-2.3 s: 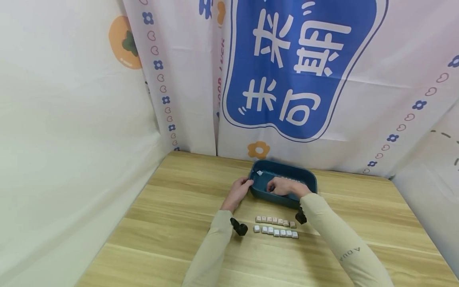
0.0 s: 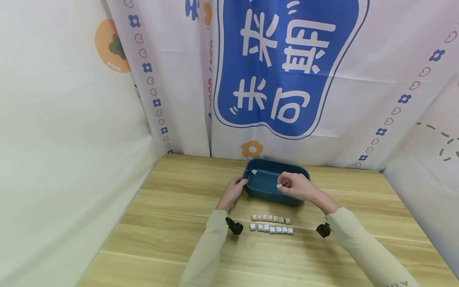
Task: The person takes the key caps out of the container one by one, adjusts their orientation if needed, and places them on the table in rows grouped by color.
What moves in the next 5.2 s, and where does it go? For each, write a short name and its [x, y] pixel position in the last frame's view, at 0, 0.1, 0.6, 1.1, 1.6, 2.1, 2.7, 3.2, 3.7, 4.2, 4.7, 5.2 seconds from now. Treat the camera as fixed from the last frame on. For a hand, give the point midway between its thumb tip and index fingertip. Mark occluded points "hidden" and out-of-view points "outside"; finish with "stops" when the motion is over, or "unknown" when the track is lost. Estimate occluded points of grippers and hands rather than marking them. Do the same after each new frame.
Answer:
pink key cap: [279, 186] [280, 187] [287, 192] [292, 203] [295, 213] [293, 220] stops
right hand: [272, 187] [272, 188] [279, 193] [284, 204] [286, 214] [285, 220] [285, 220] [284, 210] [272, 192] [257, 181] [252, 176] [247, 174]

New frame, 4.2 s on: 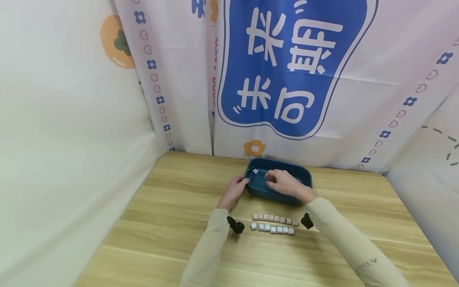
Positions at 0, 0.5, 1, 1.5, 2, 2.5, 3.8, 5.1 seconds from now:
white key cap: [255, 171] [255, 171] [255, 171] [256, 172] [256, 173] [257, 174] [269, 180] [293, 209]
right hand: [259, 180] [254, 175] [249, 173] [246, 174] [246, 176] [248, 177] [261, 180] [284, 211]

